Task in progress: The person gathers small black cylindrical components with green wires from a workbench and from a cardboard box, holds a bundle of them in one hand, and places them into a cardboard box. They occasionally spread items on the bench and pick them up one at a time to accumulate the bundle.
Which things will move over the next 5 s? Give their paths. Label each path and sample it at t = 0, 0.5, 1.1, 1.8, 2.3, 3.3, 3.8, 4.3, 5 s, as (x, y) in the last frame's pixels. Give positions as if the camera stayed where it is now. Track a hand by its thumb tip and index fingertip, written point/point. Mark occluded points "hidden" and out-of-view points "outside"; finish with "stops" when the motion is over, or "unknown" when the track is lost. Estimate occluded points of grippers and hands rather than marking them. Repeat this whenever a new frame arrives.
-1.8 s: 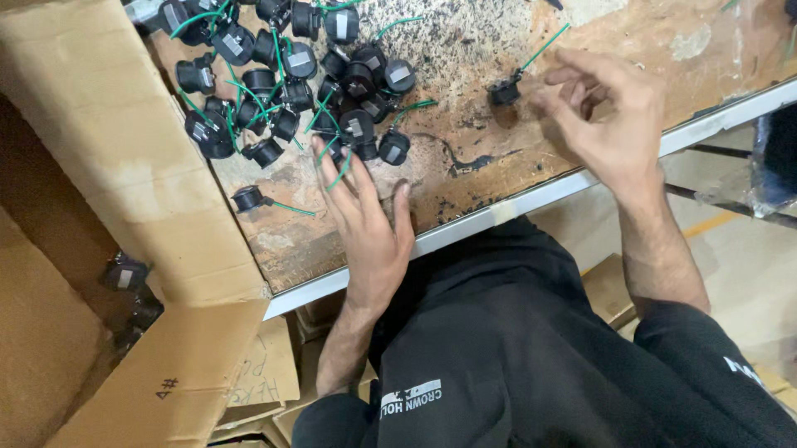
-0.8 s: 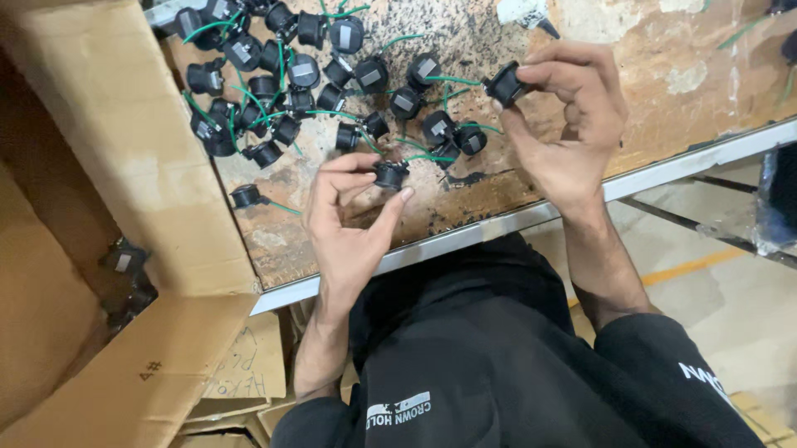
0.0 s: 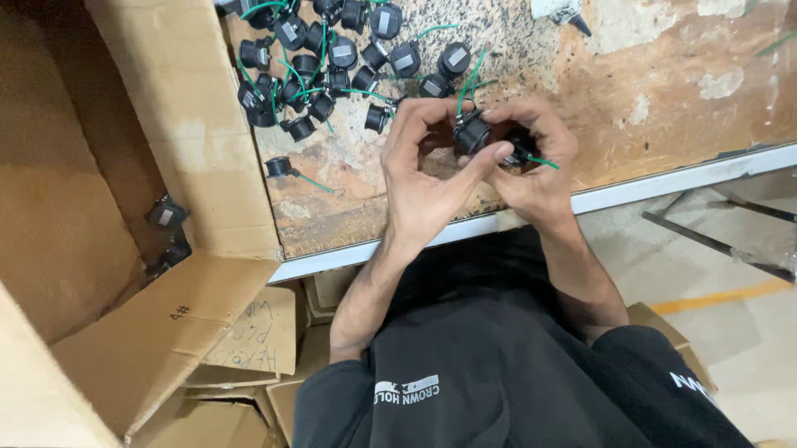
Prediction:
bunch of black components with green wires: (519, 149) (510, 154) (509, 165) (520, 153) (523, 155) (543, 156) (530, 157) (523, 159) (510, 185)
black cylindrical component with green wire: (471, 133) (491, 130) (494, 130) (511, 125) (522, 121) (542, 129) hidden hidden hidden
black cylindrical component with green wire: (464, 116) (464, 116) (464, 116) (464, 116) (464, 116) (466, 120) (509, 130) (498, 130) hidden
left hand: (499, 149)/(465, 108) (487, 155)/(474, 106) (491, 154)/(486, 129) (468, 156)/(458, 150) (476, 157)/(462, 144) (454, 162)/(449, 129) (478, 155)/(463, 129) (471, 151)/(462, 117) (504, 173)/(472, 119)
right hand: (473, 151)/(496, 119) (516, 138)/(490, 113) (511, 147)/(510, 110) (469, 154)/(496, 133) (556, 105)/(510, 107) (582, 153)/(533, 110) (502, 150)/(524, 103) (486, 152)/(500, 109) (530, 130)/(480, 133)

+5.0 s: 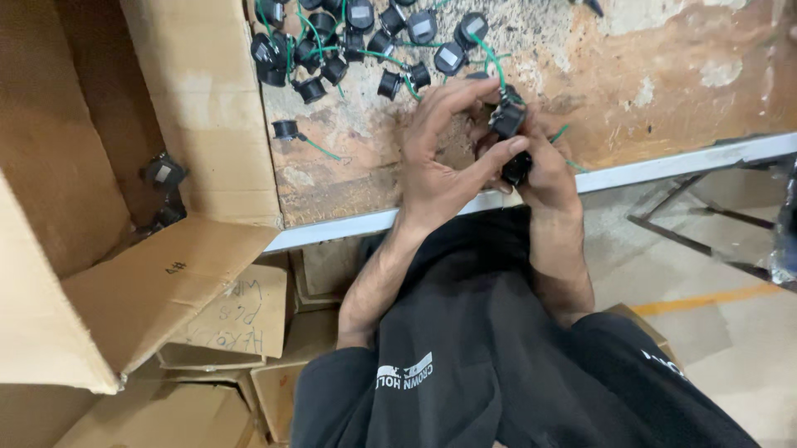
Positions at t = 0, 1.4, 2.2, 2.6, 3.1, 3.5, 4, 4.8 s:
bunch of black components with green wires: (516, 164) (537, 130) (552, 143) (548, 142) (509, 149) (520, 157) (531, 144) (485, 148)
black cylindrical component with green wire: hidden (451, 93) (459, 100) (463, 99) (470, 132) (522, 112) (541, 97) hidden
black cylindrical component with green wire: hidden (507, 104) (556, 84) (563, 86) (507, 126) hidden hidden hidden
black cylindrical component with green wire: (390, 85) (390, 85) (390, 85) (390, 85) (390, 85) (390, 85) (406, 96) (448, 122)
left hand: (516, 143)/(491, 83) (455, 116)/(438, 71) (450, 119)/(440, 80) (449, 120)/(444, 81) (474, 155)/(459, 108) (389, 125)/(398, 104) (401, 93)/(396, 81) (423, 97)/(452, 99)
right hand: (538, 108)/(488, 112) (512, 121)/(513, 89) (590, 93)/(537, 88) (592, 98)/(542, 89) (466, 154)/(500, 105) (549, 126)/(506, 110) (555, 116)/(536, 95) (440, 162)/(471, 117)

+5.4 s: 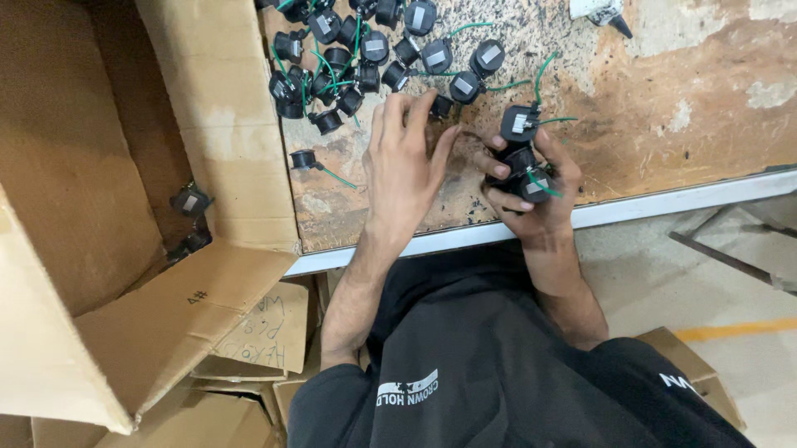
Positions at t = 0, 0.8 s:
bunch of black components with green wires: (526, 172) (523, 155)
black cylindrical component with green wire: (519, 123) (528, 102)
black cylindrical component with green wire: (441, 107) (461, 115)
left hand: (452, 127)/(430, 89) (472, 136)/(455, 78)
right hand: (550, 130)/(511, 123) (551, 111)/(516, 90)

